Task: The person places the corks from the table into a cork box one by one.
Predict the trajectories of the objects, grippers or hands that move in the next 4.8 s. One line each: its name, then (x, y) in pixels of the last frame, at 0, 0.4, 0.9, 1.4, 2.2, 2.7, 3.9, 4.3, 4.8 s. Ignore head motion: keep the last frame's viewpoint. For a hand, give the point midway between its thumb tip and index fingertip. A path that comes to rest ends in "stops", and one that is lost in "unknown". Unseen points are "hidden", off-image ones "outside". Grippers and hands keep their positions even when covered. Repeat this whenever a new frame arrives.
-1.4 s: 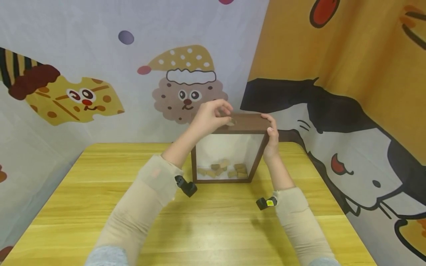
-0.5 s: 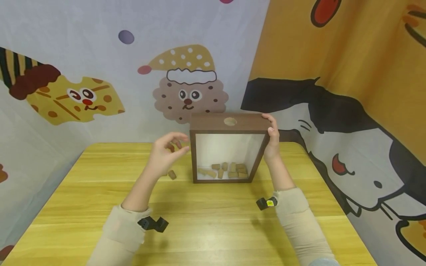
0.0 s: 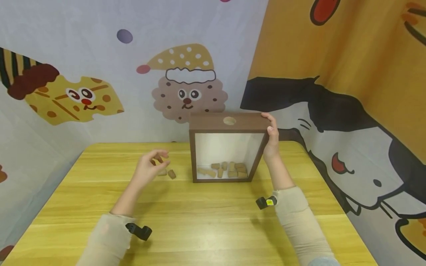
light tan cork: (162, 173) (162, 173) (163, 172) (162, 172) (167, 160) (194, 152) (230, 111) (229, 111) (229, 166)
left hand: (169, 158) (161, 165) (163, 171) (164, 172) (170, 161) (196, 153) (232, 112) stops

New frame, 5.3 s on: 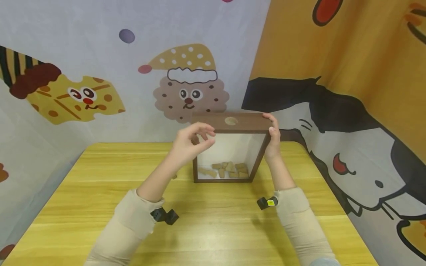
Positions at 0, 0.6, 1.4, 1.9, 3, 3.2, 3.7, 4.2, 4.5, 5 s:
brown cork: (174, 176) (174, 176) (174, 176) (173, 175) (172, 157) (177, 152) (194, 132) (216, 115) (224, 110) (230, 110)
left hand: (214, 136) (184, 160) (171, 171) (175, 174) (175, 159) (180, 153) (196, 133) (218, 116) (227, 111) (233, 111)

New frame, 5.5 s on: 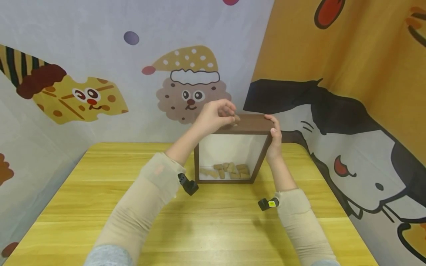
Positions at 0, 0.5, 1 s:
left hand: (236, 115) (236, 114) (227, 124)

